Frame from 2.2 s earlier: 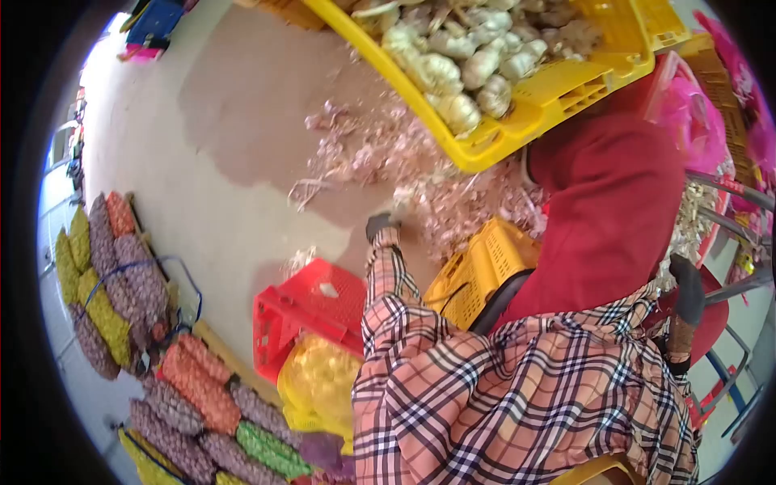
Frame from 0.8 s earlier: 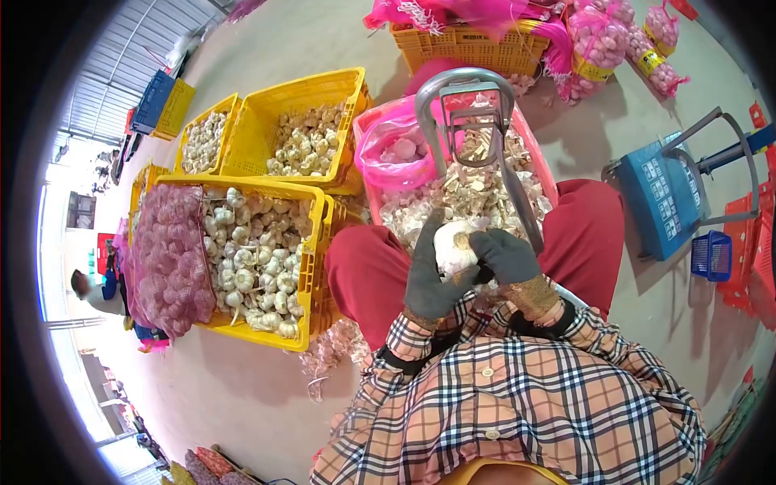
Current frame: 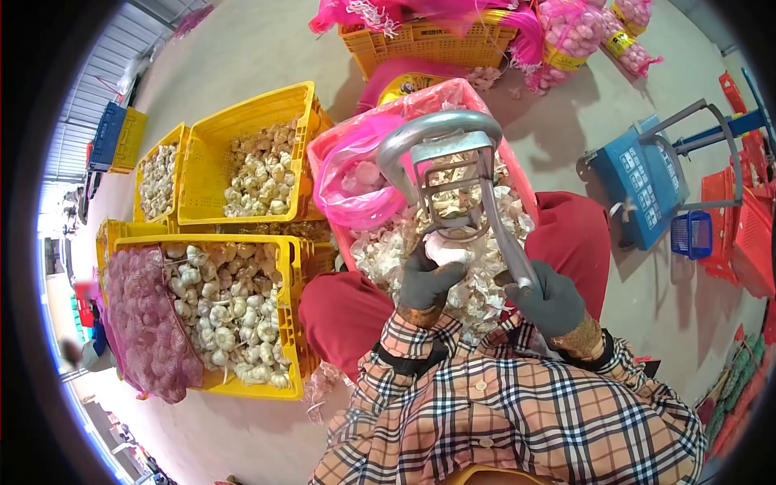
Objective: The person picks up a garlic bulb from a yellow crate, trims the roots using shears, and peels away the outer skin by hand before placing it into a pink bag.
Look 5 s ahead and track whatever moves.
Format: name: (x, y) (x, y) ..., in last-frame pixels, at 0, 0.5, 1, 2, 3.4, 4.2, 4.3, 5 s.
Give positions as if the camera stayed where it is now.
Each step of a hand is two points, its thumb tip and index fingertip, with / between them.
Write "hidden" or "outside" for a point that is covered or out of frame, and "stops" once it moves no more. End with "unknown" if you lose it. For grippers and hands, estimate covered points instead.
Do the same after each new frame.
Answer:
white garlic bulb: (446, 250) (455, 248) (453, 245) (438, 302) (425, 304) hidden hidden hidden
left hand: (459, 266)/(450, 228) (452, 261)/(454, 230) (444, 256)/(453, 226) (418, 296)/(444, 282) (404, 276)/(433, 275) (276, 234)/(276, 234) (263, 248)/(259, 246) (210, 306)/(206, 305)
right hand: (509, 291)/(516, 278) (507, 309)/(523, 280) (498, 281)/(510, 262) (463, 332)/(462, 315) (448, 316)/(442, 301) (532, 268)/(518, 269) (556, 246)/(540, 246) (535, 246)/(527, 237)

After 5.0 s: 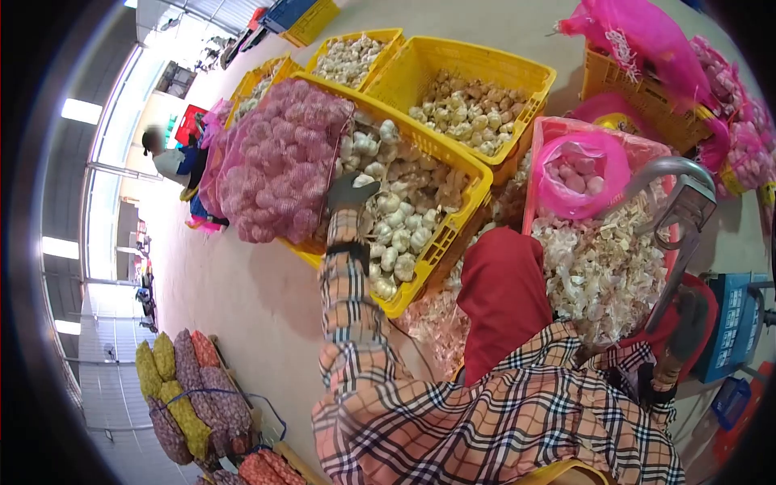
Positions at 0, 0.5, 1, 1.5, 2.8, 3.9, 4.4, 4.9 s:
white garlic bulb: hidden (595, 252) (641, 241) (644, 252) (651, 262) (651, 261) (641, 315) (624, 305)
left hand: (380, 180)/(373, 177) (593, 243)/(594, 227) (639, 245)/(640, 224) (639, 240)/(647, 241) (655, 279)/(654, 236) (655, 280)/(650, 230) (644, 336)/(650, 287) (627, 275)/(629, 274)
right hand: (689, 297)/(685, 289) (663, 284)/(677, 266) (669, 294)/(664, 281) (661, 282)/(663, 272) (659, 327)/(670, 310) (659, 302)/(664, 292) (648, 312)/(636, 310) (624, 313)/(623, 299)

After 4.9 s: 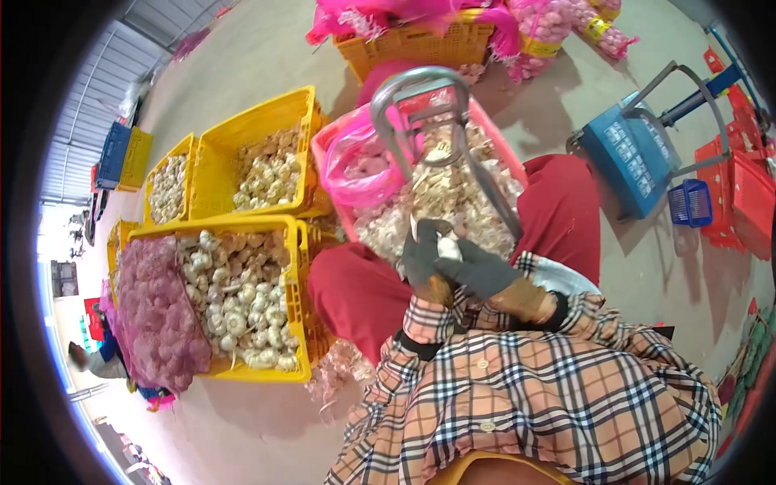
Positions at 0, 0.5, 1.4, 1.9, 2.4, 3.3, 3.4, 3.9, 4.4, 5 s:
white garlic bulb: (447, 249) (441, 242) (459, 241) (453, 239) (455, 228) (461, 267) (448, 264) (370, 183) hidden hidden
metal lever shears: (487, 183) (487, 183) (487, 183) (487, 183) (487, 183) (487, 183) (487, 183) (487, 183) (487, 183) (487, 160)
left hand: (427, 223)/(433, 218) (410, 218)/(419, 211) (440, 231)/(439, 229) (435, 250)/(430, 229) (438, 247)/(439, 236) (449, 279)/(424, 230) (449, 282)/(422, 226) (357, 189)/(365, 181) (246, 251)/(243, 253) (262, 282)/(224, 275)
right hand: (445, 259)/(451, 241) (438, 260)/(436, 238) (473, 219)/(446, 233) (458, 219)/(442, 242) (451, 245)/(447, 224) (452, 242)/(445, 239) (453, 244)/(449, 243) (460, 248)/(465, 253) (505, 201)/(508, 174) (494, 205)/(494, 192)

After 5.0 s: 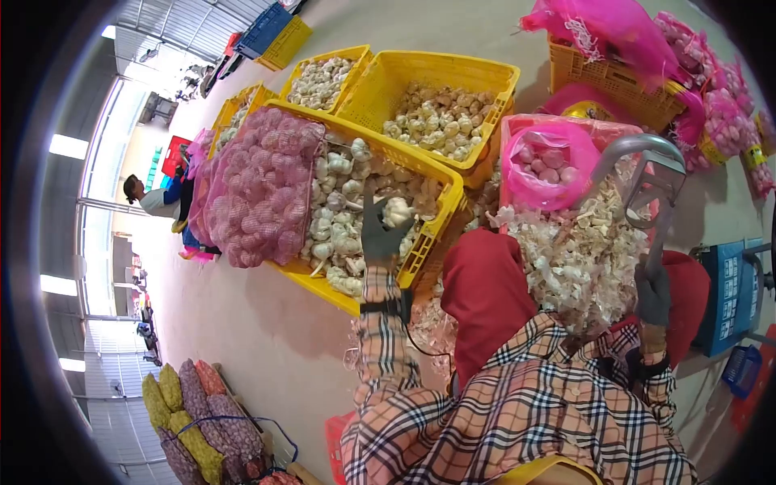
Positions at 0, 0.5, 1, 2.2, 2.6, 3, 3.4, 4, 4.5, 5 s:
white garlic bulb: (395, 212) (584, 255) (601, 250) (629, 239) (602, 242) (613, 240) (616, 243) (603, 270) (591, 275) (595, 303)
left hand: (413, 220)/(374, 191) (592, 278)/(581, 213) (613, 258)/(609, 233) (645, 259)/(622, 201) (580, 218)/(602, 224) (597, 227)/(616, 230) (601, 240)/(615, 234) (593, 267)/(594, 245) (589, 272)/(590, 253) (600, 287)/(595, 261)
right hand: (641, 275)/(645, 263) (650, 291)/(645, 291) (653, 296)/(645, 296) (644, 306)/(645, 307) (638, 277)/(639, 278) (659, 298)/(646, 306) (641, 290)/(640, 294) (607, 290)/(628, 259) (636, 274)/(634, 269) (591, 293)/(597, 270)

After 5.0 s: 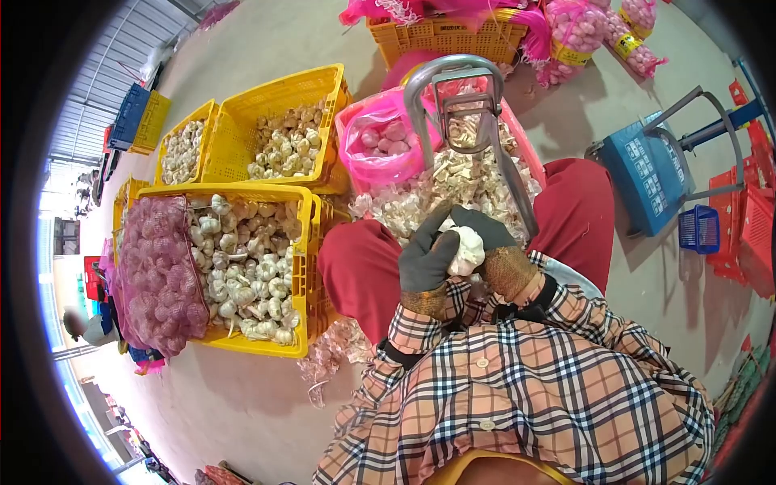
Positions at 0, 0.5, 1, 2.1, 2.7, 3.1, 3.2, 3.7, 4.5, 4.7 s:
white garlic bulb: (462, 250) (438, 221) (430, 227) (370, 153) hidden hidden hidden hidden hidden hidden
pinkish garlic bulb: hidden hidden hidden hidden hidden (225, 244) (234, 253) (433, 195) (466, 179) (466, 174)
metal lever shears: (507, 172) (507, 172) (507, 172) (507, 172) (520, 151) (522, 155) (521, 156) (505, 151) (507, 153) (505, 161)
left hand: (452, 232)/(445, 209) (426, 224)/(425, 211) (417, 226)/(421, 214) (382, 167)/(383, 163) (217, 235)/(208, 240) (233, 244)/(222, 250) (237, 248)/(228, 251) (444, 207)/(427, 169) (473, 188)/(457, 164) (474, 184)/(462, 159)
right hand: (453, 242)/(448, 217) (452, 242)/(460, 203) (475, 202)/(475, 201) (448, 270)/(455, 270) (516, 196)/(516, 177) (513, 191)/(519, 176) (512, 191)/(516, 176) (521, 208)/(515, 212) (523, 217)/(524, 221) (509, 217)/(516, 213)

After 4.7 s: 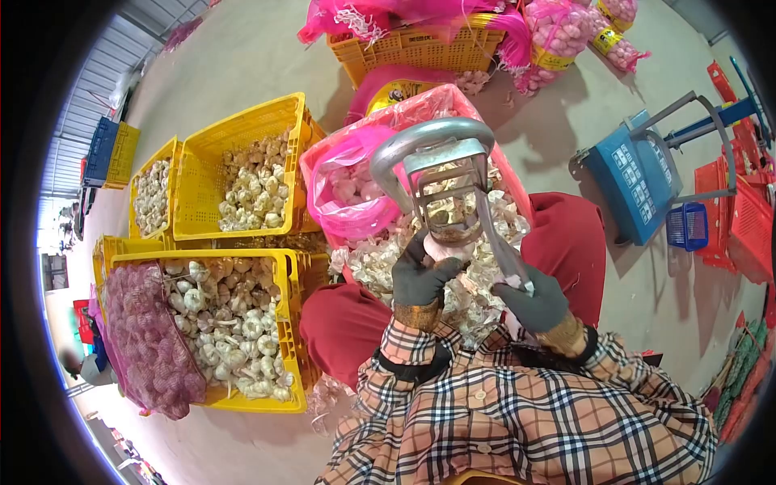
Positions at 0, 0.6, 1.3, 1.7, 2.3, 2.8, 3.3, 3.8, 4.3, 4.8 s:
pinkish garlic bulb: (446, 246) (434, 249) (428, 236) (435, 238) (456, 293) (442, 309) (465, 319) (454, 310) (461, 307) (458, 324)
left hand: (456, 259)/(441, 227) (410, 239)/(427, 227) (405, 226)/(417, 218) (414, 221)/(426, 214) (432, 271)/(443, 265) (431, 301)/(437, 293) (456, 320)/(470, 318) (429, 305)/(433, 295) (442, 321)/(430, 285) (451, 324)/(431, 288)
right hand: (495, 289)/(501, 278) (491, 272)/(493, 255) (509, 296)/(504, 291) (513, 299)/(509, 303) (471, 313)/(471, 271) (451, 316)/(453, 285) (467, 289)/(461, 278) (452, 327)/(450, 295) (467, 316)/(462, 294) (461, 307)/(454, 308)

